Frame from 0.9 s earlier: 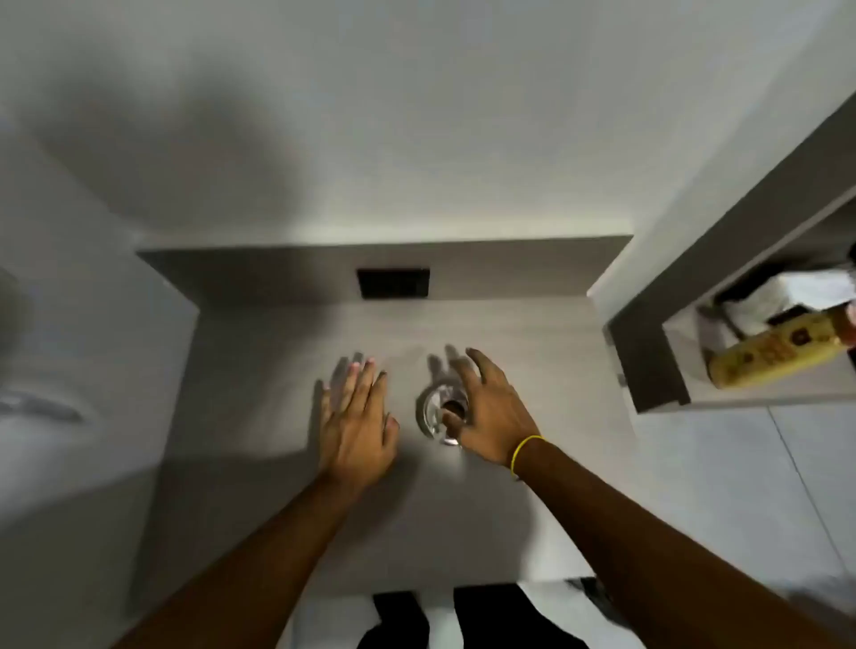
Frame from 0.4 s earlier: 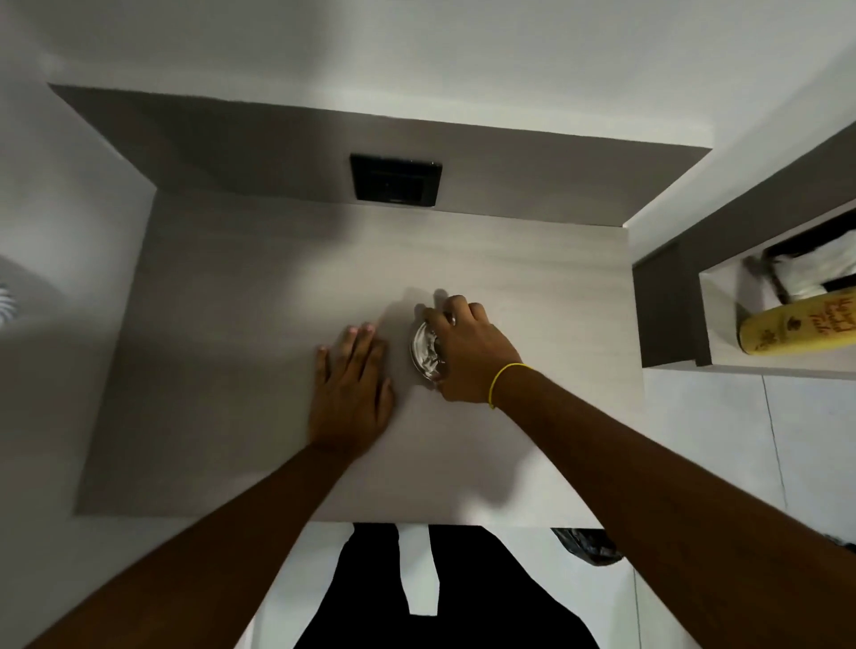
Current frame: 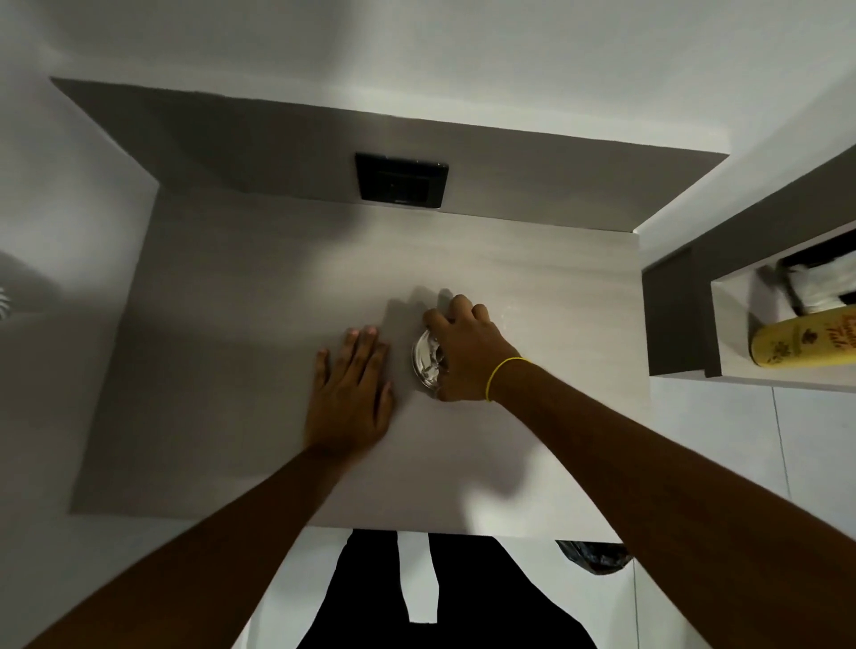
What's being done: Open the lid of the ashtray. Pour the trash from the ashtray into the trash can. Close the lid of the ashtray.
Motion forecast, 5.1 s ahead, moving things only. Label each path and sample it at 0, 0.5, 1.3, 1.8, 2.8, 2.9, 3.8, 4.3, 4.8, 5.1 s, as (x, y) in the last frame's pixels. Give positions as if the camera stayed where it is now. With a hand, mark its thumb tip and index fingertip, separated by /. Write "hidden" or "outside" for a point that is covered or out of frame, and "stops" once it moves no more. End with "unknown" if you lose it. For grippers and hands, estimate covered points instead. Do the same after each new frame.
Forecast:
steel ashtray lid with center hole: (447, 359) (452, 361) (549, 365) stops
round steel ashtray bowl: hidden (454, 366) (454, 366) (483, 373) hidden hidden (623, 520) (723, 534) (501, 375) (448, 362)
left hand: (385, 384)/(379, 340) (384, 382)/(377, 339) (404, 389)/(404, 349) (511, 520)/(538, 495) (537, 488)/(550, 474) (550, 483)/(555, 477) (554, 515)/(562, 505) (528, 482)/(568, 458) (442, 400)/(438, 350) (394, 391)/(383, 350)
right hand: (433, 394)/(433, 322) (442, 401)/(437, 322) (503, 376)/(518, 350) (523, 385)/(518, 351) (642, 536)/(639, 485) (637, 531)/(628, 495) (627, 518)/(641, 509) (719, 549)/(737, 571) (515, 391)/(540, 377) (468, 377)/(487, 367)

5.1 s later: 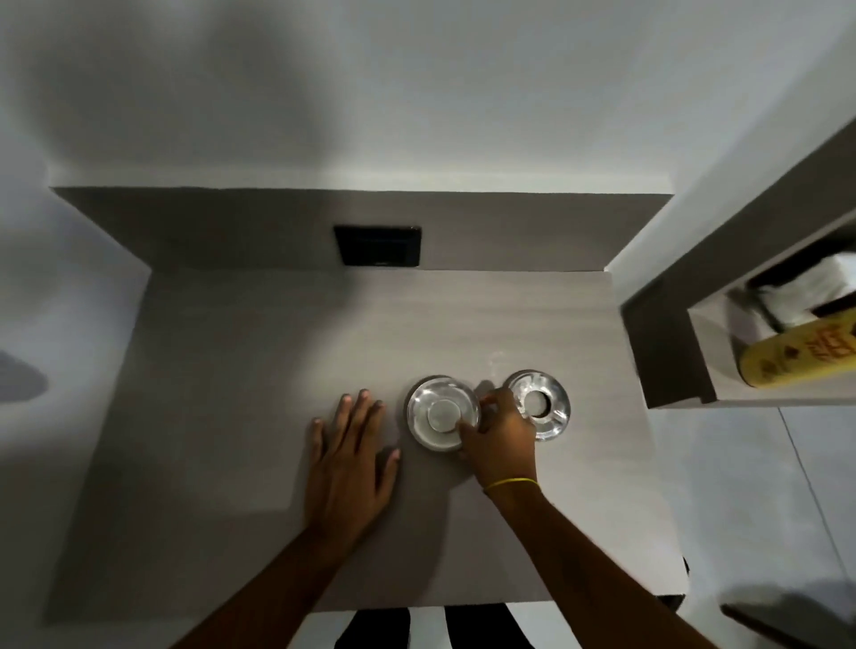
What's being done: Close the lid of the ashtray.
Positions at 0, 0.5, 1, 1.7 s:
steel ashtray lid with center hole: (536, 404) (532, 395) (516, 410) (433, 411)
right hand: (463, 427)/(480, 414) (499, 430)/(516, 368) (473, 440)/(502, 380) (406, 450)/(410, 384)

